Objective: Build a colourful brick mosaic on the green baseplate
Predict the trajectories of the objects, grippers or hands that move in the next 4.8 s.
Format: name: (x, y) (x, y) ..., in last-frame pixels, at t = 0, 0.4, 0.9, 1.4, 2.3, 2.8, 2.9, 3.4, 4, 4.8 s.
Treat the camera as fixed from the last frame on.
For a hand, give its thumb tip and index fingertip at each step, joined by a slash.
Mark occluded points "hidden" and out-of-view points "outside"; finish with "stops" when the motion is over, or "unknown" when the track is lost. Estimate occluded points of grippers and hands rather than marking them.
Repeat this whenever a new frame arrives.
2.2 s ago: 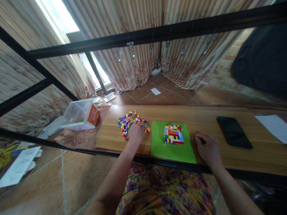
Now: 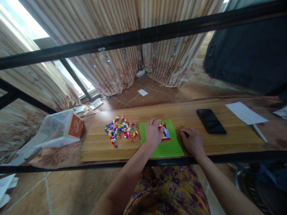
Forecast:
left hand: (162, 127)/(162, 122) (162, 127)/(163, 124) (163, 127)/(163, 124) (158, 127)/(164, 123) (132, 131)/(135, 130) (155, 130)/(156, 130) (162, 129)/(163, 129) (166, 125)/(166, 126) (166, 127)/(168, 128) (164, 134)/(165, 127)

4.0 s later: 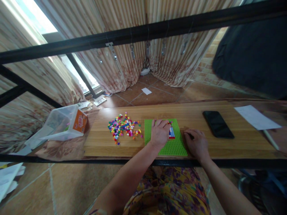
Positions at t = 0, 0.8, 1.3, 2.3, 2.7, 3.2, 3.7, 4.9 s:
small white brick: hidden hidden hidden hidden hidden (159, 128) (166, 126) (165, 123)
left hand: (170, 127)/(171, 128) (168, 134)/(169, 127) (136, 142)/(138, 138) (120, 133)/(120, 129) (121, 130)/(123, 129) (158, 131)/(160, 131) (165, 127)/(166, 127) (167, 127)/(166, 122)

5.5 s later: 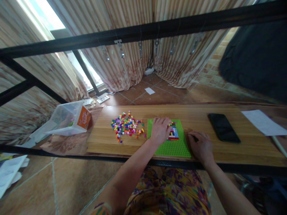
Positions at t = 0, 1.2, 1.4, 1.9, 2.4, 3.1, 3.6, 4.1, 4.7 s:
left hand: (172, 127)/(172, 125) (171, 129)/(172, 130) (171, 129)/(171, 130) (168, 126)/(170, 124) (170, 125)/(171, 122) (172, 126)/(171, 122) (172, 126)/(171, 123) (171, 127)/(169, 120) (170, 129)/(167, 120)

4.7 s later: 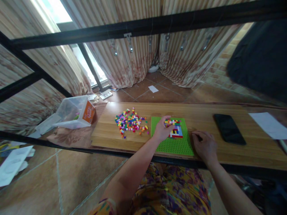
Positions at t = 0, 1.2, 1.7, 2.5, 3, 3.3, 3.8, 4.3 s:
green baseplate with brick mosaic: (171, 136) (167, 138) (162, 137) stops
left hand: (174, 127)/(172, 118) (170, 130)/(168, 122) (164, 128)/(162, 121) (163, 127)/(161, 121) (162, 124)/(161, 121) stops

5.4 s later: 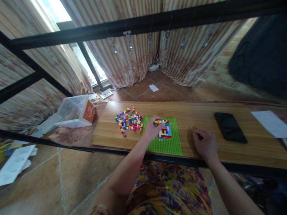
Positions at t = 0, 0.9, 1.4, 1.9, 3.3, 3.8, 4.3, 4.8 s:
left hand: (164, 124)/(162, 120) (139, 131)/(141, 128) (140, 133)/(141, 132) (133, 133)/(137, 131) (134, 136)/(138, 136) (124, 129)/(126, 126) (119, 122)/(119, 121) (118, 123)/(119, 120)

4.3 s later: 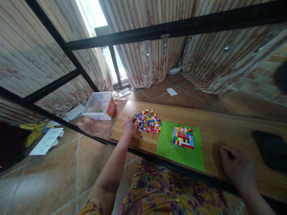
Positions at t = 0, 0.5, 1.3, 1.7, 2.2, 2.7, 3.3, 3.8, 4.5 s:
small dark brick: hidden (135, 121) (151, 128) (152, 126) (152, 119) (156, 119) (181, 130) hidden hidden
left hand: (137, 121)/(137, 120) (136, 122)/(136, 119) (155, 129)/(151, 128) (155, 127)/(153, 127) (153, 120)/(151, 121) (157, 120)/(155, 121) (180, 130)/(183, 131) (182, 130)/(184, 130) (179, 126)/(179, 123)

